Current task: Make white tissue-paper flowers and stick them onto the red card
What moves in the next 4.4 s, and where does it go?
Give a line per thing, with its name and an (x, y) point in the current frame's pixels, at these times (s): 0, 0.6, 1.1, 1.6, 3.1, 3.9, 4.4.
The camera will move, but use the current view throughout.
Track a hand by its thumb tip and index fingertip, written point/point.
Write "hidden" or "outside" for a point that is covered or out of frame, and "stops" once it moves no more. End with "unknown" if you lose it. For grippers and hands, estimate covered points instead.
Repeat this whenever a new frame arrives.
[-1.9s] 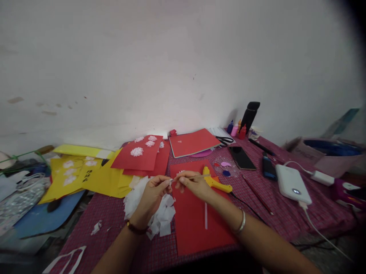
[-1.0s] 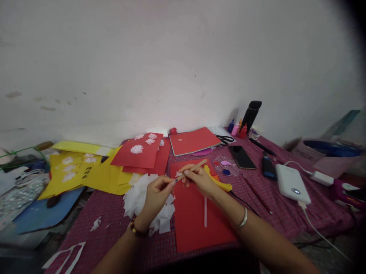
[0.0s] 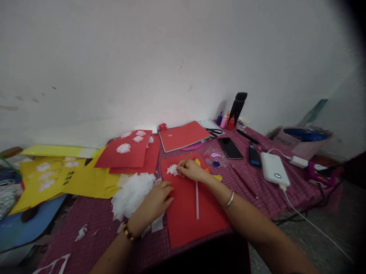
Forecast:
left hand: (172, 198)/(177, 192) (172, 197)/(177, 193) (169, 183)/(180, 177) (167, 178)/(176, 171) (171, 179)/(176, 177) (173, 176)/(175, 179) (172, 174)/(175, 177)

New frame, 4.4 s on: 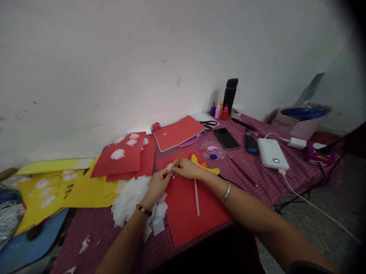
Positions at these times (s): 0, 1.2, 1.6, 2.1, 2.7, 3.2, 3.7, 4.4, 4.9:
thin wooden stick tool: (178, 163) (179, 161) (175, 163) (182, 155) (183, 155) (181, 156) (186, 153) (189, 156) (193, 157)
left hand: (170, 174)/(173, 177) (165, 173)/(167, 168) (165, 173)/(168, 169) (166, 173)/(168, 169) (161, 196)/(158, 198) (159, 178)/(161, 173) (166, 180)/(169, 175) (162, 175)/(164, 177) (159, 175)/(161, 175)
right hand: (174, 169)/(173, 173) (176, 167)/(173, 169) (173, 168)/(172, 170) (178, 157)/(177, 164) (180, 153)/(180, 160) (176, 160)/(176, 166) (179, 155)/(179, 161) (180, 156)/(178, 161) (181, 158)/(179, 161)

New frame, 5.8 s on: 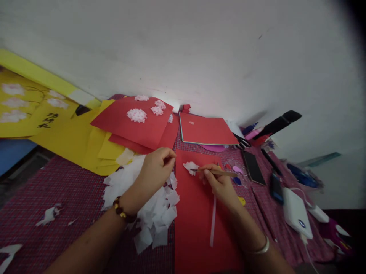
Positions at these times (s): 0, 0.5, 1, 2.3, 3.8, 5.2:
thin wooden stick tool: (213, 172) (216, 172) hidden (199, 229) stops
yellow hot glue gun: (220, 186) (220, 186) (220, 186) (196, 198) (195, 193) (200, 196)
small white tissue piece: (173, 161) (174, 182) (177, 179) hidden hidden hidden
left hand: (172, 160)/(176, 161) (171, 180)/(184, 177) (174, 175)/(176, 179) (173, 176)/(179, 173) (173, 176)/(179, 173) (172, 177)/(175, 177)

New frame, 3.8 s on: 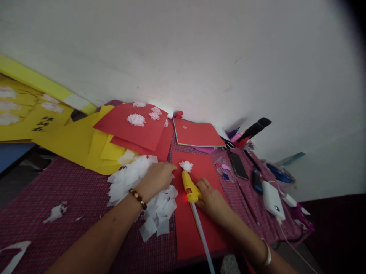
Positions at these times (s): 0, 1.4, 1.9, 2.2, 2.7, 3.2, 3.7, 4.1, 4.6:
thin wooden stick tool: (196, 217) (196, 217) (196, 217) (196, 217) (196, 217) (196, 217) (195, 211) (208, 193) (192, 177)
yellow hot glue gun: (191, 188) (196, 189) (196, 190) (197, 191) (202, 191) (221, 181) (223, 185) stops
left hand: (171, 174)/(176, 171) (171, 174)/(173, 175) (170, 174)/(175, 172) (171, 174)/(176, 171) (169, 165)/(175, 160) (173, 166)/(176, 162) (178, 166)/(178, 155) (178, 163)/(178, 162) (179, 164)/(180, 159)
right hand: (198, 197)/(196, 191) (200, 196)/(199, 194) (201, 198)/(200, 195) (201, 199)/(200, 195) (206, 201)/(207, 198) (227, 189)/(223, 183) (197, 212)/(188, 197) (203, 194)/(195, 191) (189, 179)/(184, 178)

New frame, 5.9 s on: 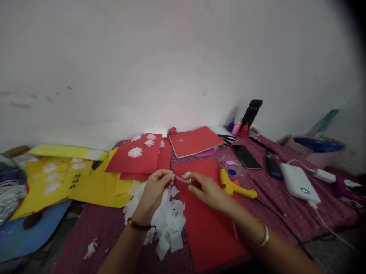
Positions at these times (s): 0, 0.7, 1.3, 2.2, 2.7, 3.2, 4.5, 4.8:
thin wooden stick tool: (190, 183) (196, 169) (197, 178) (195, 178) (199, 176) (196, 180) (201, 175) (201, 175)
small white tissue piece: (173, 177) (176, 176) (187, 181) (186, 181) (187, 180) hidden hidden hidden
small white tissue piece: hidden hidden hidden hidden hidden (174, 191) (177, 181) (178, 181)
left hand: (174, 175)/(174, 176) (176, 175)/(176, 180) (177, 190)/(179, 195) (176, 191)/(178, 194) (173, 189)/(179, 187) (172, 192)/(174, 190) (178, 184)/(176, 178) (180, 185)/(179, 176)
right hand: (189, 186)/(188, 184) (204, 171)/(195, 169) (192, 178)/(187, 181) (191, 179)/(187, 180) (196, 176)/(194, 180) (195, 174)/(194, 180) (200, 172)/(198, 176) (199, 172)/(197, 176)

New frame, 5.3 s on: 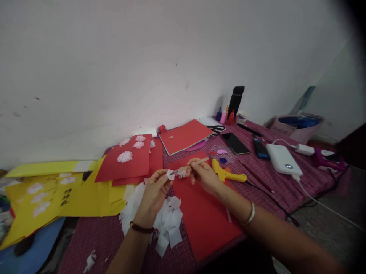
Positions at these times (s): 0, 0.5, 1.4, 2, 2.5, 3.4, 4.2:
small white tissue piece: (170, 175) (174, 177) (174, 177) (174, 175) (182, 171) stops
left hand: (169, 176)/(165, 172) (174, 178)/(173, 177) (173, 177)/(172, 180) (173, 176)/(173, 175) (171, 177)/(172, 173) (173, 186)/(180, 173) (173, 186)/(180, 173)
right hand: (192, 163)/(189, 165) (192, 163)/(186, 167) (191, 165)/(187, 167) (189, 167)/(186, 173) (193, 164)/(188, 166) (188, 173)/(184, 176) (188, 172)/(184, 175)

